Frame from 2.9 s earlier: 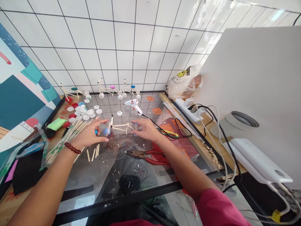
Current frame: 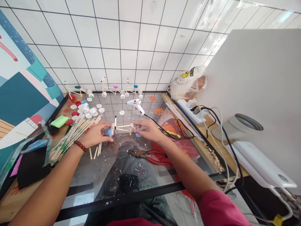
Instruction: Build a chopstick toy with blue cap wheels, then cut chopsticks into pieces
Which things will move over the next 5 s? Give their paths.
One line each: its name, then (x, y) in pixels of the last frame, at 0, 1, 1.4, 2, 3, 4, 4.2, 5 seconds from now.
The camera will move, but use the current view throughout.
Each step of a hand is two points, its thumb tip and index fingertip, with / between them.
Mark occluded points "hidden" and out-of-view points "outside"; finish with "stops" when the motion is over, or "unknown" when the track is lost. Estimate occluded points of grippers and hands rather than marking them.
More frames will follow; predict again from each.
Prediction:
left hand: (114, 139)/(113, 129) (115, 141)/(114, 130) (115, 141)/(114, 130) (114, 140)/(113, 131) (114, 140)/(113, 131) (112, 138)/(115, 128) (113, 138)/(115, 127) (121, 128)/(120, 126)
right hand: (134, 130)/(132, 125) (135, 130)/(132, 126) (145, 127)/(141, 122) (138, 131)/(135, 122) (135, 131)/(135, 121) (136, 129)/(133, 125) (136, 129)/(136, 126) (135, 127)/(136, 129)

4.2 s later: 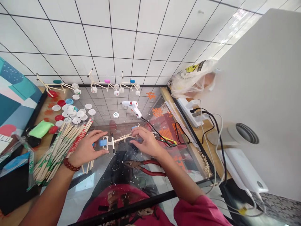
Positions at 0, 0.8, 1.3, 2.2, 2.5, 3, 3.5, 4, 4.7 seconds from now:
left hand: (107, 148)/(108, 134) (115, 141)/(114, 138) (115, 139)/(116, 141) (115, 140)/(117, 141) (116, 140)/(117, 141) (117, 141)/(117, 142) (118, 142)/(117, 140) (107, 152)/(105, 132) (108, 149)/(107, 134)
right hand: (132, 140)/(132, 137) (131, 138)/(131, 140) (131, 139)/(131, 142) (132, 140)/(131, 143) (131, 141)/(133, 141) (129, 142)/(127, 138) (128, 141)/(127, 136) (132, 146)/(130, 129) (132, 143)/(129, 135)

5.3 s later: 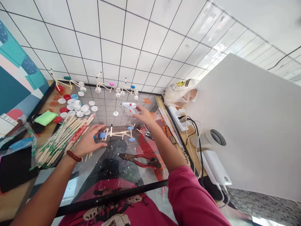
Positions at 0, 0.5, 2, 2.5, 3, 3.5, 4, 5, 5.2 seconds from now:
white hot glue gun: (131, 107) (136, 102) (144, 131) (145, 132) (145, 132) (144, 133) (143, 132) (142, 138) (146, 141)
right hand: (132, 115)/(134, 107) (135, 105)/(135, 107) (148, 136)/(147, 133) (148, 138)/(146, 135) (148, 137)/(146, 133) (147, 138)/(145, 134) (146, 137)/(145, 132) (145, 144)/(144, 140) (148, 148)/(147, 141)

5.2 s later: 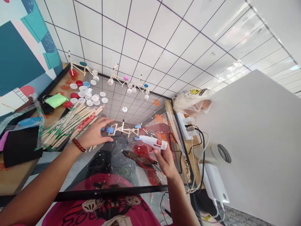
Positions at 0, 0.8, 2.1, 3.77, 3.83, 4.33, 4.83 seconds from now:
white hot glue gun: (153, 143) (165, 143) (157, 164) (158, 162) stops
small blue clay ball: (102, 129) (129, 164) (147, 171) (147, 169) (147, 169) (147, 170) (147, 172)
left hand: (113, 138)/(114, 121) (143, 167)/(144, 163) (158, 165)/(158, 161) (159, 164)/(159, 163) (159, 164)/(159, 164) (159, 165)/(160, 164) (161, 168)/(160, 165)
right hand: (154, 150)/(154, 143) (161, 150)/(162, 143) (181, 144)/(184, 142) (179, 133)/(181, 132) (180, 134)/(182, 132) (174, 133)/(177, 131) (176, 135)/(180, 133)

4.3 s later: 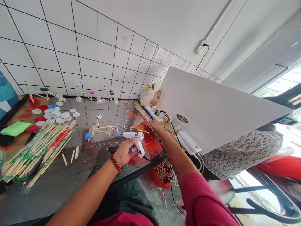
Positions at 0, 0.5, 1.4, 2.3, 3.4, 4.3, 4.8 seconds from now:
long translucent glue stick: (145, 114) (146, 116) (210, 150) (208, 145) (182, 141) (169, 142) (183, 144)
right hand: (148, 122)/(150, 120) (150, 123)/(153, 121) (155, 135)/(154, 134) (152, 132)/(152, 133) (151, 134)/(153, 140) (137, 152)/(139, 143) (154, 137)/(154, 138)

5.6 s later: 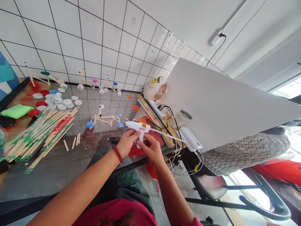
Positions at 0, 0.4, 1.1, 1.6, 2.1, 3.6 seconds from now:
white hot glue gun: (141, 129) (145, 109) (137, 106) stops
long translucent glue stick: (172, 137) (187, 122) (164, 117) (167, 116) stops
small blue clay ball: hidden hidden (133, 139) (117, 124) (112, 134) (156, 193)
left hand: (142, 131)/(136, 137) (142, 135)/(140, 131) (142, 137)/(142, 132) (118, 122)/(119, 121) (112, 129)/(113, 129) (157, 187)/(157, 158)
right hand: (138, 142)/(138, 136) (143, 117)/(144, 117) (135, 113)/(139, 111) (119, 122)/(114, 118) (116, 141)/(112, 128) (186, 224)/(207, 168)

